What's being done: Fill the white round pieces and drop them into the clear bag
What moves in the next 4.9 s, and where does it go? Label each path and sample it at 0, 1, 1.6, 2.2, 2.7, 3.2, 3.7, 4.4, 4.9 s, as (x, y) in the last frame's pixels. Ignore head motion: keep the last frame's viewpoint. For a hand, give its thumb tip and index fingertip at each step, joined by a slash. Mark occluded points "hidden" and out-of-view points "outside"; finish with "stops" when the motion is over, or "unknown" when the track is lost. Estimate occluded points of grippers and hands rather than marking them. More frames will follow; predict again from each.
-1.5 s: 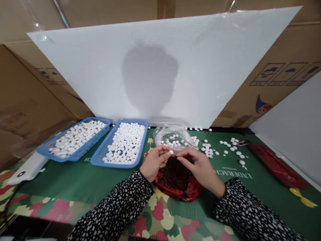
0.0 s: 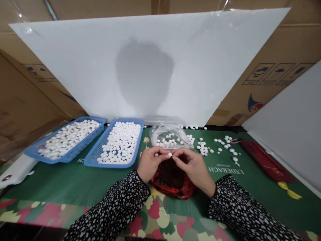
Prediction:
white round piece: hidden hidden hidden (167, 148) (168, 150) (172, 152) (172, 153) (172, 156) (169, 154)
left hand: (171, 155)/(170, 156) (172, 155)/(171, 156) (163, 150)/(161, 147) (165, 145)/(170, 145) (171, 151)/(170, 149) (174, 154)/(172, 153) (174, 156)/(172, 154) (175, 158)/(171, 157) (173, 157)/(168, 157)
right hand: (174, 157)/(174, 159) (173, 156)/(172, 158) (180, 146)/(174, 144) (171, 166)/(170, 168) (178, 152)/(178, 152) (177, 153)/(176, 154) (176, 153)/(174, 150) (177, 155)/(176, 155) (175, 157)/(171, 158)

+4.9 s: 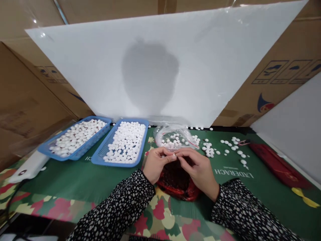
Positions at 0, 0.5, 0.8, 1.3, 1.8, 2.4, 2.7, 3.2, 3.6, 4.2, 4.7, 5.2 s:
white round piece: hidden hidden hidden hidden (169, 149) (171, 148) (169, 150) (173, 151) (175, 153) (175, 155) (175, 156) hidden
left hand: (179, 158)/(173, 157) (177, 152)/(174, 158) (172, 157)/(177, 156) (167, 146)/(164, 142) (172, 150)/(171, 146) (173, 149)/(171, 148) (172, 149)/(170, 150) (175, 152)/(175, 149) (178, 154)/(176, 152) (178, 155)/(178, 154) (177, 155)/(173, 152) (122, 153)/(120, 146)
right hand: (181, 157)/(177, 158) (178, 156)/(177, 154) (179, 155)/(178, 155) (179, 142)/(176, 140) (175, 169)/(176, 172) (177, 172)/(174, 173) (174, 169)/(173, 173) (183, 154)/(182, 154) (181, 156)/(181, 156) (180, 157)/(180, 158) (179, 158)/(174, 155) (183, 147)/(181, 145)

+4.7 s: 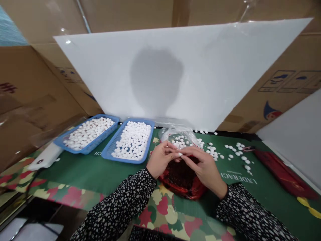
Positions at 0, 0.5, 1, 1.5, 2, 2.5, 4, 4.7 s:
handful of white round pieces: hidden hidden hidden hidden (127, 143) (124, 141) (170, 142) (171, 144)
left hand: (182, 154)/(178, 151) (128, 150)/(127, 143) (142, 146)/(138, 140) (143, 143)/(143, 138) (138, 137)/(136, 138) (130, 132)/(131, 133) (180, 139)/(178, 142) (181, 144)/(179, 147)
right hand: (183, 157)/(179, 154) (187, 147)/(185, 146) (191, 160)/(185, 158) (183, 169)/(179, 168) (183, 168)/(183, 174) (186, 168)/(185, 172) (182, 143)/(182, 145) (182, 146)/(180, 144)

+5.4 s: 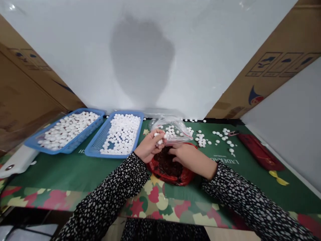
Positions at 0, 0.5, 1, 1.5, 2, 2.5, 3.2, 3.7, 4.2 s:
handful of white round pieces: (159, 141) (161, 147) (163, 148) (164, 148) (163, 146) (159, 142) (161, 147) (161, 147) (165, 149)
white round piece: hidden hidden hidden hidden hidden hidden hidden (168, 138) (173, 144)
left hand: (167, 134)/(163, 136) (170, 139)/(168, 138) (170, 137)/(168, 140) (173, 139)/(169, 143) (173, 138)/(170, 142) (165, 131)/(163, 131) (170, 138)/(169, 138) (170, 138)/(169, 138) (177, 145)/(170, 145)
right hand: (173, 154)/(170, 156) (176, 155)/(171, 157) (177, 145)/(175, 146) (174, 147)/(174, 148) (173, 145)/(174, 139) (171, 134)/(169, 133) (172, 156)/(169, 156) (174, 149)/(172, 151) (177, 142)/(176, 142)

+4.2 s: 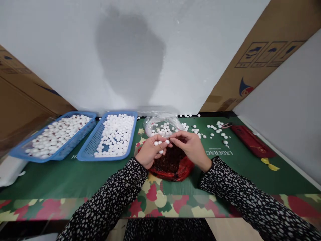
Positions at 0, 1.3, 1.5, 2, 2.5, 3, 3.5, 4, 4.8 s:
handful of white round pieces: (160, 148) (154, 143) (153, 143) (153, 142) (155, 142) (158, 145) stops
left hand: (171, 143)/(165, 143) (166, 136)/(164, 136) (165, 137)/(163, 136) (167, 138)/(163, 140) (168, 139)/(165, 140) (165, 136)/(164, 142) (165, 137)/(163, 142) (168, 138)/(164, 142) (169, 140)/(165, 144)
right hand: (171, 140)/(170, 140) (165, 160)/(160, 154) (167, 157)/(164, 156) (171, 150)/(169, 151) (173, 139)/(172, 136) (171, 140)/(171, 140) (170, 142)/(170, 143) (169, 143)/(169, 145) (169, 143)/(164, 140)

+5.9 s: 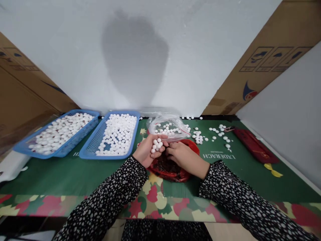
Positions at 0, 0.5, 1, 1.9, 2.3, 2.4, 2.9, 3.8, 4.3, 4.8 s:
white round piece: hidden (163, 140) (165, 138) (169, 140) (168, 143) (170, 142) hidden hidden hidden hidden
white round piece: hidden hidden hidden hidden hidden hidden hidden (163, 137) (168, 141) (169, 145)
left hand: (161, 137)/(167, 137) (165, 136)/(167, 138) (166, 139)/(166, 136) (171, 141)/(170, 140) (171, 142)/(168, 144) (170, 142)/(170, 141) (163, 135)/(164, 139) (164, 136)/(166, 135) (171, 142)/(168, 140) (174, 146)/(164, 145)
right hand: (168, 157)/(166, 156) (168, 156)/(166, 156) (171, 150)/(171, 151) (172, 143)/(173, 143) (172, 145)/(168, 143) (174, 142)/(171, 141) (167, 156)/(162, 154) (170, 151)/(169, 154) (180, 136)/(179, 135) (174, 143)/(170, 142)

